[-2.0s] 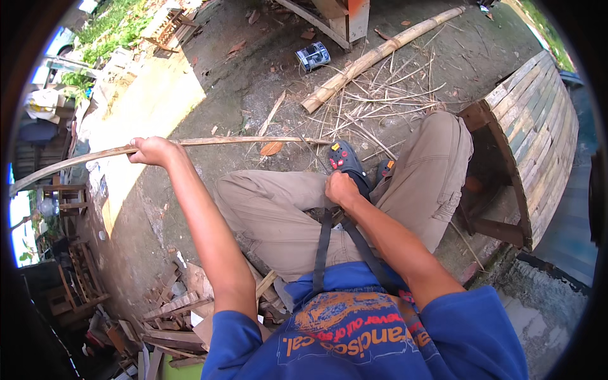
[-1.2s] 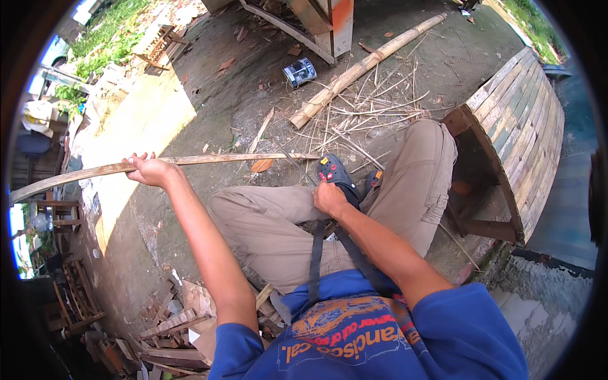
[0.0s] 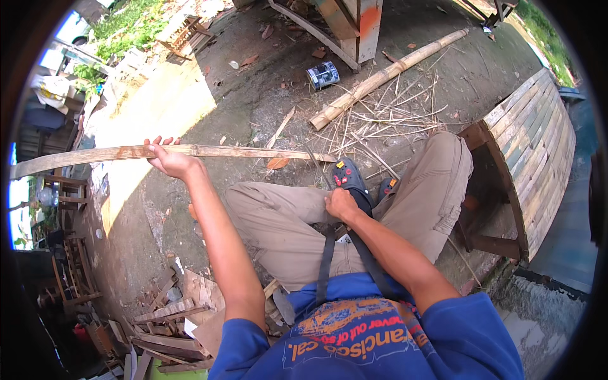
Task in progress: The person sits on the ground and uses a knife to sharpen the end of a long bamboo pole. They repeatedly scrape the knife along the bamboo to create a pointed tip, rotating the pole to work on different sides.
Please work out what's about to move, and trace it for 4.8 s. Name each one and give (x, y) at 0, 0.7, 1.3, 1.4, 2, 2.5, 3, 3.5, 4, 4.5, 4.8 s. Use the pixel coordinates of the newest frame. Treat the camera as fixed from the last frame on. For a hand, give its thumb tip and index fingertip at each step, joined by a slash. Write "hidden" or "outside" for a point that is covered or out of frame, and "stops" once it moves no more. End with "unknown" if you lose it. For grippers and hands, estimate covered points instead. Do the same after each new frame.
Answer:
long split bamboo slat: (188, 150) (188, 141) (168, 139) (167, 135) (165, 138) (176, 131) (174, 135) (177, 134) (182, 129) stops
machete with wooden handle: (323, 175) (324, 175) (337, 167) (332, 176) (329, 173) (447, 270) (389, 297) (351, 165) (322, 167) (296, 172) (306, 174)
left hand: (149, 151)/(149, 142) (150, 138)/(151, 129) (151, 147)/(170, 126) (152, 145)/(171, 124) (155, 141)/(172, 122) (154, 138)/(172, 118) (153, 141)/(171, 122) (155, 141)/(172, 120) (157, 136)/(178, 115) (162, 131)/(175, 124) (163, 125)/(172, 125)
right hand: (324, 199)/(330, 200) (328, 195)/(335, 199) (326, 199)/(333, 201) (328, 200)/(335, 200) (325, 189)/(334, 200) (364, 259)/(370, 240) (332, 270)/(346, 258) (341, 212)/(344, 220) (322, 211)/(327, 220) (311, 203)/(322, 207) (316, 201)/(326, 205)

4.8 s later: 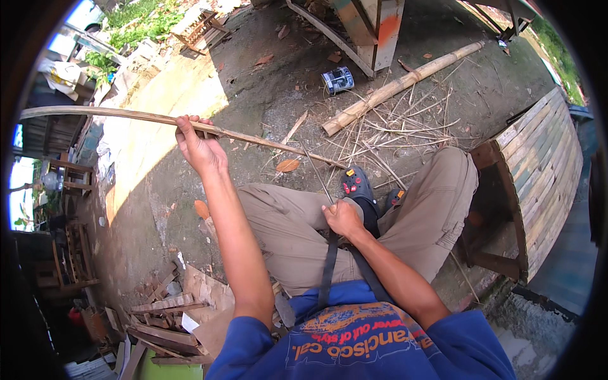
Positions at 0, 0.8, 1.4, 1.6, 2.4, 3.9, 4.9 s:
long split bamboo slat: (198, 125) (191, 138) (167, 144) (168, 135) (352, 24) (267, 175) (265, 174)
machete with wooden handle: (319, 179) (333, 174) (339, 154) (340, 146) (347, 146) (372, 154) (343, 154)
left hand: (178, 117)/(187, 117) (223, 144)/(214, 138) (167, 152)/(197, 116) (173, 153)/(215, 111) (291, 114)/(289, 113) (174, 199)/(211, 195) (205, 182)/(225, 197)
right hand: (326, 207)/(335, 211) (328, 195)/(338, 201) (330, 188)/(339, 192) (331, 186)/(341, 188) (332, 181)/(342, 184) (355, 157)/(346, 167) (340, 192)/(348, 188)

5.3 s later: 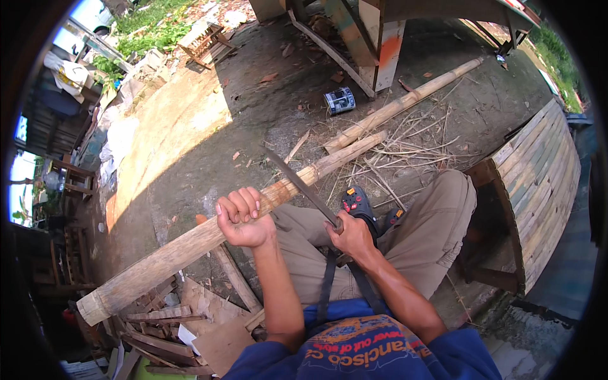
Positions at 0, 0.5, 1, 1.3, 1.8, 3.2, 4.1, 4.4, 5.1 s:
long split bamboo slat: (271, 197) (281, 197) (280, 201) (282, 202) (274, 199) (266, 202) (266, 200) (263, 203) (254, 207)
machete with wooden handle: (308, 194) (333, 163) (324, 177) (333, 176) (311, 195) (324, 182) (330, 184) (334, 181) (315, 189)
left hand: (215, 204)/(235, 219) (224, 207)/(243, 224) (224, 216)/(242, 231) (228, 218)/(244, 234) (216, 212)/(236, 229) (185, 243)/(221, 222) (185, 230)/(216, 219) (186, 227)/(216, 221) (191, 222)/(214, 219)
right hand: (331, 222)/(340, 219) (342, 211)/(352, 210) (347, 213)/(355, 210) (350, 215)/(358, 207) (343, 218)/(355, 211) (338, 222)/(349, 216) (336, 226)/(349, 220) (335, 224)/(351, 219) (335, 232)/(346, 229)

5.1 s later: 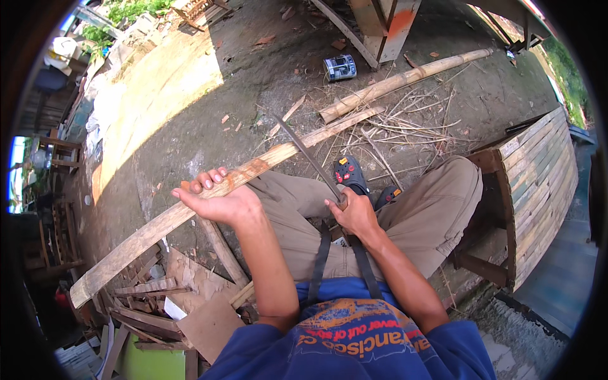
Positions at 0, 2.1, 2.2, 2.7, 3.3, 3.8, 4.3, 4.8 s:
long split bamboo slat: (242, 175) (231, 178) (224, 169) (220, 119) outside (451, 133) (476, 183) (488, 178)
machete with wooden handle: (310, 157) (337, 148) (360, 157) (358, 139) (397, 116) (519, 183) (518, 210) (533, 204)
left hand: (171, 192)/(197, 189) (148, 210)/(172, 198) (153, 214)/(164, 180) (176, 135)/(196, 109) outside/(381, 21) (424, 139)/(400, 130) (423, 169)/(418, 160) (438, 168)/(438, 156)
right hand: (328, 205)/(340, 202) (340, 184)/(351, 189) (348, 182)/(357, 191) (349, 171)/(358, 181) (375, 162)/(379, 173) (506, 184)/(486, 175) (511, 193)/(501, 193) (520, 187)/(513, 186)

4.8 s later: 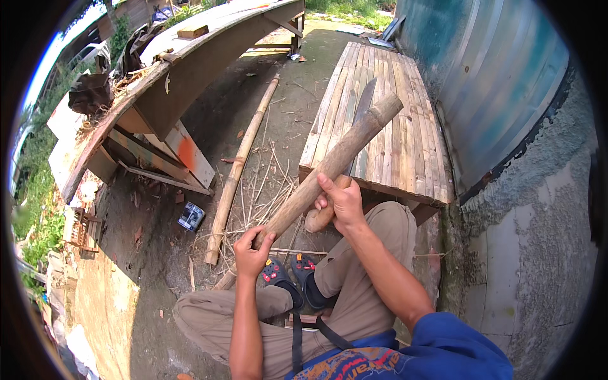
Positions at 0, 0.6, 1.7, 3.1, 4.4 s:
long split bamboo slat: (302, 199) (289, 204) (112, 333) (164, 310) (161, 329)
machete with wooden handle: (350, 163) (341, 171) (75, 276) (157, 321) (210, 356)
left hand: (272, 235)/(265, 228) (274, 242)/(259, 235) outside/(101, 366) (215, 369)/(213, 356) (203, 379)/(205, 368)
right hand: (321, 176)/(321, 179) (315, 174)/(316, 175) (121, 335)/(103, 314) (189, 315)/(176, 311) (237, 337)/(227, 329)

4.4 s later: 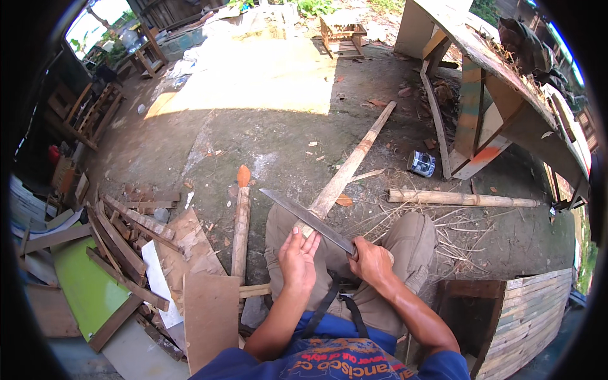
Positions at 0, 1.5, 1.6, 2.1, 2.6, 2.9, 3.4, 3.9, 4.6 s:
long split bamboo slat: (346, 171) (350, 167) (349, 168) (351, 170) (351, 169) (348, 168) (352, 164) (356, 155) (354, 151)
machete with wooden handle: (315, 224) (381, 222) (375, 223) (325, 223) (321, 222) (310, 225) (327, 212) (336, 205) (341, 202)
left hand: (295, 227)/(304, 223) (298, 222)/(304, 216) (298, 221)/(306, 216) (299, 220)/(307, 214) (295, 218)/(301, 214) (295, 215)/(299, 211) (297, 212)/(302, 205) (294, 205)/(302, 199) (306, 193)/(305, 188)
right hand: (352, 254)/(358, 243) (349, 275)/(348, 282) (347, 278)/(347, 285) (346, 268)/(357, 261) (344, 269)/(352, 261) (344, 265)/(353, 256) (349, 258)/(357, 252) (349, 252)/(357, 247) (350, 245)/(358, 242)

